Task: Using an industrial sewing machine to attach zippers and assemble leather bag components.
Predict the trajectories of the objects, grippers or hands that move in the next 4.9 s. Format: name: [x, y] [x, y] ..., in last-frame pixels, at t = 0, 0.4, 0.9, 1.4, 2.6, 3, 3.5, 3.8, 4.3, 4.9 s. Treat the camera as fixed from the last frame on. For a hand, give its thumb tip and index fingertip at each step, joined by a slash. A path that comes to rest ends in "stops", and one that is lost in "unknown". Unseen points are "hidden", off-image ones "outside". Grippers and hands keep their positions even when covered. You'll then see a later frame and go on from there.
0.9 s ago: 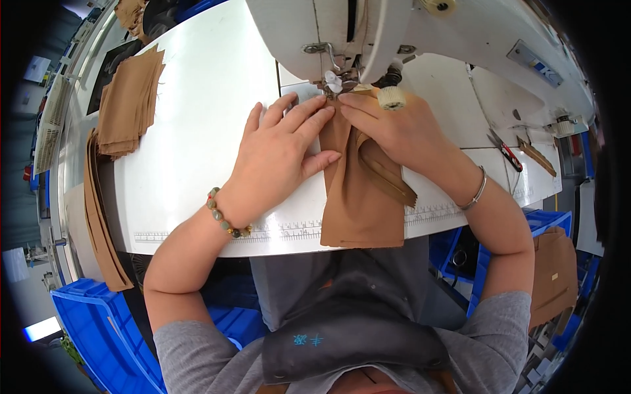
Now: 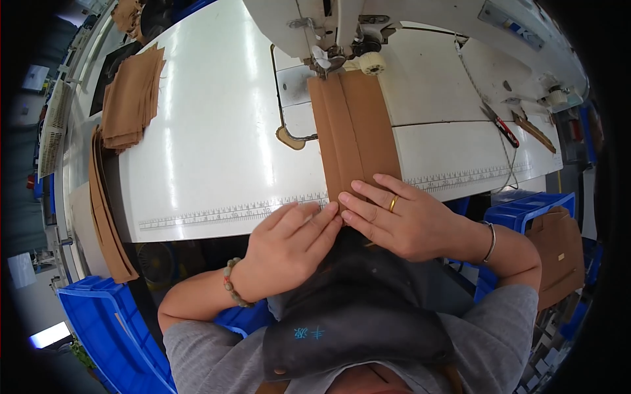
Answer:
brown fabric panel: [357, 146] [359, 143] [360, 147] [362, 144] [367, 148] [364, 149] [362, 150] [365, 154] [370, 149] [366, 142]
brown zipper with gold teeth: hidden hidden [359, 166] [349, 162] [348, 160] [344, 155] [341, 147] [345, 151] [350, 146] [343, 147]
left hand: [316, 234]/[335, 214] [333, 149]/[325, 99] [334, 163]/[322, 111] [328, 164]/[326, 101] [324, 164]/[320, 114] [321, 159]/[317, 107] [326, 150]/[316, 98] [327, 155]/[322, 102] [331, 148]/[326, 94] [325, 158]/[339, 121]
right hand: [373, 232]/[350, 212] [374, 235]/[350, 213] [348, 134]/[353, 127] [346, 133]/[335, 121] [346, 128]/[341, 117] [350, 138]/[337, 111] [348, 139]/[333, 103] [352, 145]/[338, 108] [356, 137]/[343, 103] [371, 175]/[359, 146]

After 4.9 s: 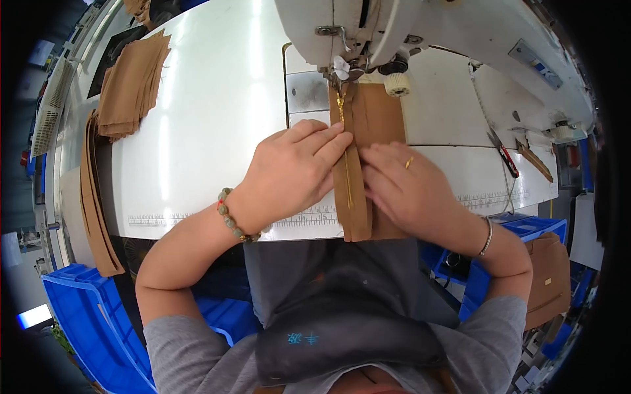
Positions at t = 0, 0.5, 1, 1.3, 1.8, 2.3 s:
left hand: [327, 170]/[347, 134] [336, 229]/[354, 198] [331, 235]/[349, 209] [331, 240]/[350, 213] [352, 262]/[351, 218] [99, 205]/[92, 201]
right hand: [372, 191]/[364, 161] [368, 248]/[364, 241] [366, 175]/[362, 155] [346, 153]/[339, 112] [350, 175]/[341, 113] [353, 171]/[345, 109]

